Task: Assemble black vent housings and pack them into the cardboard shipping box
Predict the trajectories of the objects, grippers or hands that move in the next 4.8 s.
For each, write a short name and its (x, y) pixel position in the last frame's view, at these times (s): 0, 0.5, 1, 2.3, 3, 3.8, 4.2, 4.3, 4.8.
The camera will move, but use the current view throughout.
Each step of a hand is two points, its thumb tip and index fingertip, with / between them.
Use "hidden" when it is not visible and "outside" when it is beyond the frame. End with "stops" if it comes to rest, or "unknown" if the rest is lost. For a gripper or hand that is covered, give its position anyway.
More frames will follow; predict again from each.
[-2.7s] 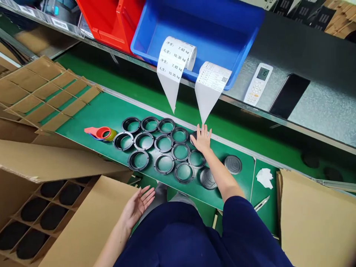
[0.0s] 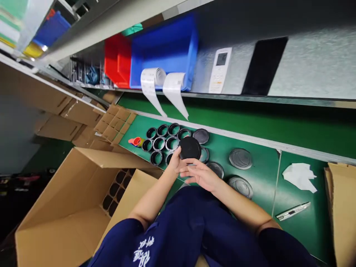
round black vent: (190, 149) (182, 170) (181, 173) (209, 152) (217, 150) (222, 151) (165, 172) (140, 180) (127, 206)
round black vent: (215, 171) (215, 171) (215, 171) (215, 171) (215, 171) (225, 186) (139, 185) (121, 197) (137, 214)
left hand: (184, 146)/(190, 139) (164, 162)/(180, 160) (165, 163)/(183, 164) (189, 186)/(191, 176) (187, 178)/(190, 173) (219, 196)/(230, 183) (130, 201)/(120, 184) (112, 206)/(97, 201) (126, 222)/(122, 210)
right hand: (190, 168)/(186, 165) (179, 172)/(178, 168) (183, 177)/(178, 169) (197, 159)/(207, 144) (204, 146)/(214, 139) (208, 157)/(225, 141) unknown

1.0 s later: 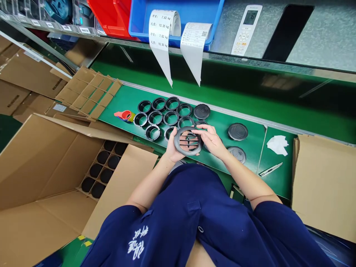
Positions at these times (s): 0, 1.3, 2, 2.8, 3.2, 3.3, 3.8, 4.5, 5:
round black vent: (188, 141) (206, 129) (214, 126) (219, 127) (166, 143) (139, 152) (114, 187) (121, 182) (115, 182)
round black vent: (211, 144) (211, 144) (211, 144) (223, 154) (135, 158) (108, 175) (125, 195) (133, 195) hidden
left hand: (177, 127)/(194, 129) (191, 156)/(191, 149) (188, 149)/(190, 146) (218, 163)/(228, 151) (130, 171)/(114, 155) (101, 182)/(79, 178) (114, 202)/(107, 192) (119, 198)/(114, 190) unknown
right hand: (202, 135)/(192, 132) (196, 133)/(207, 120) (205, 120)/(214, 114) (207, 131)/(224, 117) unknown

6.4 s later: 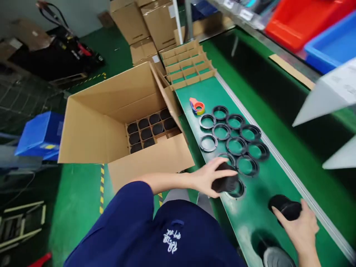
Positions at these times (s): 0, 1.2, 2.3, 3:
round black vent: (225, 178) (157, 138) (154, 136) (149, 136)
round black vent: (286, 210) (172, 134) (170, 135) (158, 131)
left hand: (222, 198)/(235, 176) (165, 146)/(167, 138) (164, 149)/(167, 143) (151, 152)/(151, 154)
right hand: (273, 206)/(299, 197) (172, 145)/(174, 136) (166, 149)/(174, 140) (156, 149)/(155, 144)

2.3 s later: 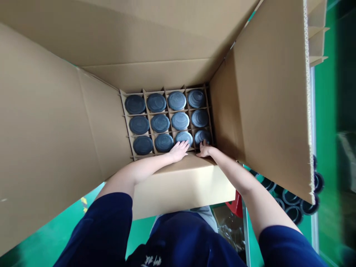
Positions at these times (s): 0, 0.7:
left hand: (188, 153)/(191, 144) (169, 155)/(166, 155)
right hand: (193, 156)/(201, 142) (197, 176)/(194, 164)

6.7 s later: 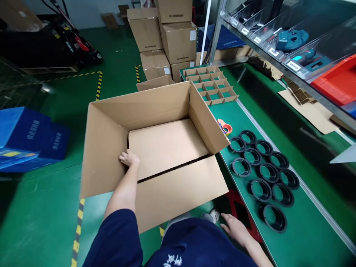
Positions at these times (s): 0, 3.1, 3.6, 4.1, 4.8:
cardboard divider grid: (210, 85) (208, 83) (213, 64) (245, 42) (155, 224)
right hand: (223, 224)/(220, 215) (206, 106)/(206, 102) (211, 77)/(216, 80) (253, 72)/(251, 79) (272, 200)/(268, 205)

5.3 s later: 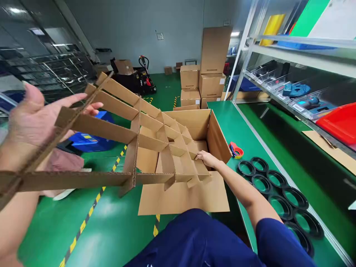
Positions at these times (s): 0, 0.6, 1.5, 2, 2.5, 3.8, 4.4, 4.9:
cardboard divider grid: (131, 141) (170, 141) (183, 154) (183, 151) stops
left hand: (37, 81)/(92, 99) (154, 126)/(150, 123) (162, 150)/(156, 144) (173, 167)/(175, 162) (190, 171)/(195, 167) unknown
right hand: (201, 158)/(195, 161) (205, 151)/(205, 151) (210, 159)/(208, 162) (198, 171)/(194, 168) (204, 207)/(201, 207) (200, 192)/(200, 196) (201, 197)/(199, 199) (249, 238)/(247, 234)

